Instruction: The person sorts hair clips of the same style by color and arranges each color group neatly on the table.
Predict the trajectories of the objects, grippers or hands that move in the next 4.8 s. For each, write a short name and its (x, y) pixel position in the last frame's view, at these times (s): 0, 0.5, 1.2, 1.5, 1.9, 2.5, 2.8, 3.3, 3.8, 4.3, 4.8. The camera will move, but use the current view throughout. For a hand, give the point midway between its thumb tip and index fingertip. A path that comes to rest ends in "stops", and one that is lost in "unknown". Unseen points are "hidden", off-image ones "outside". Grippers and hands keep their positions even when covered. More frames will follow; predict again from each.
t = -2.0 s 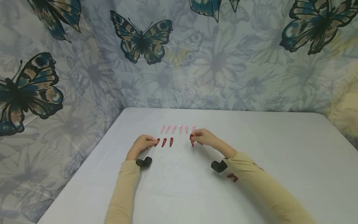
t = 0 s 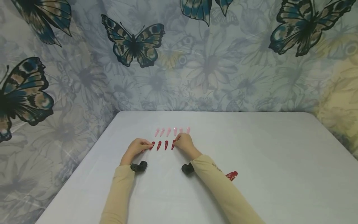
right hand: (180, 145) (179, 143) (180, 142) (174, 141) (180, 142) (219, 145) (232, 161) (234, 176) (235, 178) (232, 171) (229, 166)

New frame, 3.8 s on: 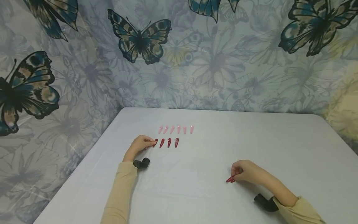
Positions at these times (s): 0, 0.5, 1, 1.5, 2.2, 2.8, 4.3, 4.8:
red snap hair clip: (230, 179) (229, 171) (230, 171) (223, 155) (199, 140) (188, 141) (184, 142) (184, 142)
right hand: (239, 180) (237, 172) (233, 167) (224, 153) (205, 139) (194, 140) (190, 140) (190, 141)

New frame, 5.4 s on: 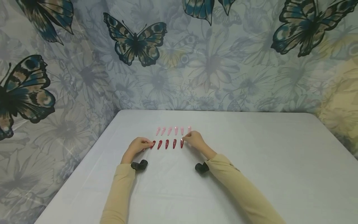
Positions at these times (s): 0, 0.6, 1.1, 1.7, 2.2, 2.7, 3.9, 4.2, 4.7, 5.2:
red snap hair clip: (235, 178) (235, 178) (235, 178) (233, 177) (231, 171) (233, 165) (219, 157) (213, 152) (204, 144) (195, 142)
right hand: (189, 139) (213, 141) (235, 169) (241, 179) (239, 172) (237, 167) (222, 155) (216, 149) (208, 141) (199, 139)

